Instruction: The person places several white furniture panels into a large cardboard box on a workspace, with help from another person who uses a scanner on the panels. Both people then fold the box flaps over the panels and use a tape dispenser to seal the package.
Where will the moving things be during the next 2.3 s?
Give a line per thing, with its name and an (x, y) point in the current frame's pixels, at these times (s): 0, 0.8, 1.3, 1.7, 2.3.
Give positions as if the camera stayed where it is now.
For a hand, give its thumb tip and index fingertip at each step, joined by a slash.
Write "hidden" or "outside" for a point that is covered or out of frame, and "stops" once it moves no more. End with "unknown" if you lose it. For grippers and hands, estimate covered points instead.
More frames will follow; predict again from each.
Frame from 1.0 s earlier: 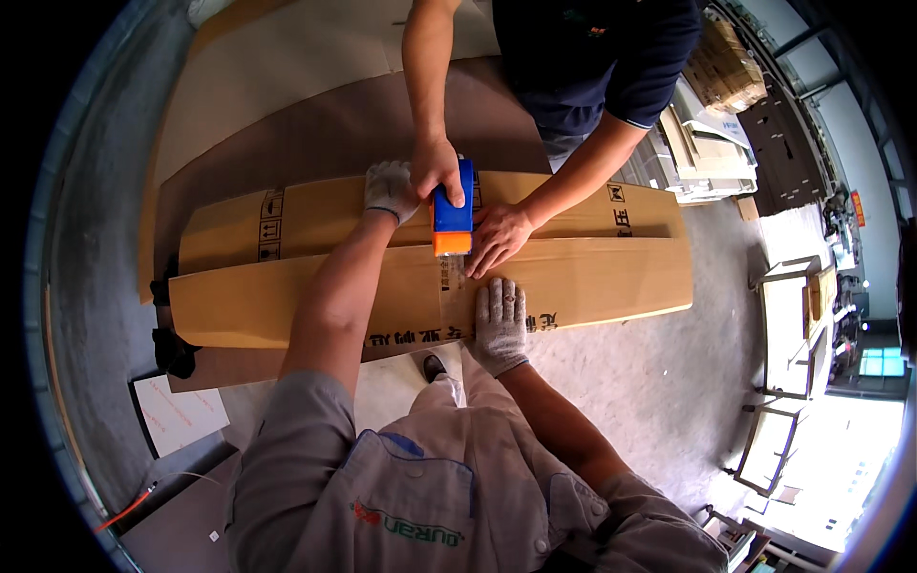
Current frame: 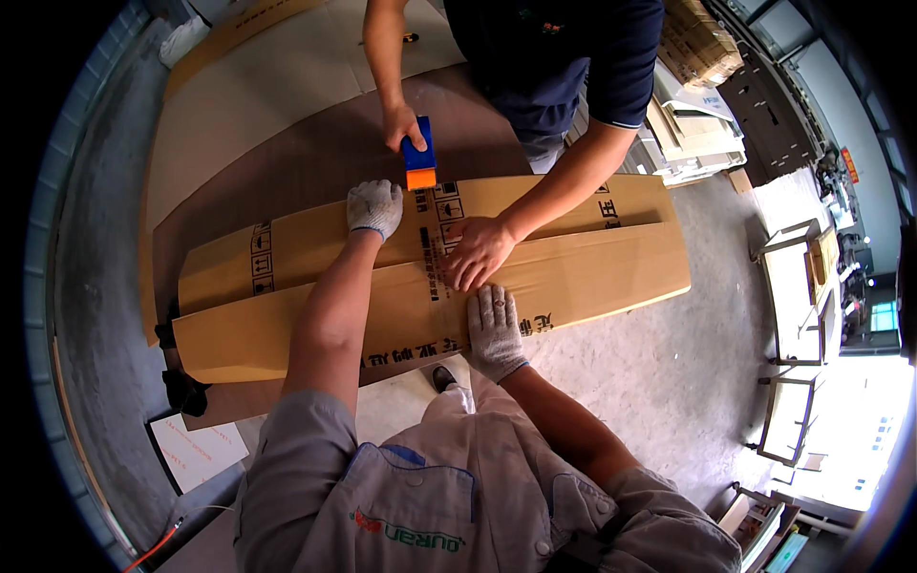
black tape dispenser: (166, 331) (166, 331) (166, 331) (167, 325) (448, 430)
left hand: (397, 186)/(387, 194) (386, 266)/(366, 250) (193, 375)/(194, 370) (189, 347)/(187, 330) (387, 418)/(379, 416)
right hand: (465, 335)/(476, 297) (463, 336)/(485, 286) (478, 331)/(495, 281) (469, 353)/(489, 310) (541, 445)/(556, 401)

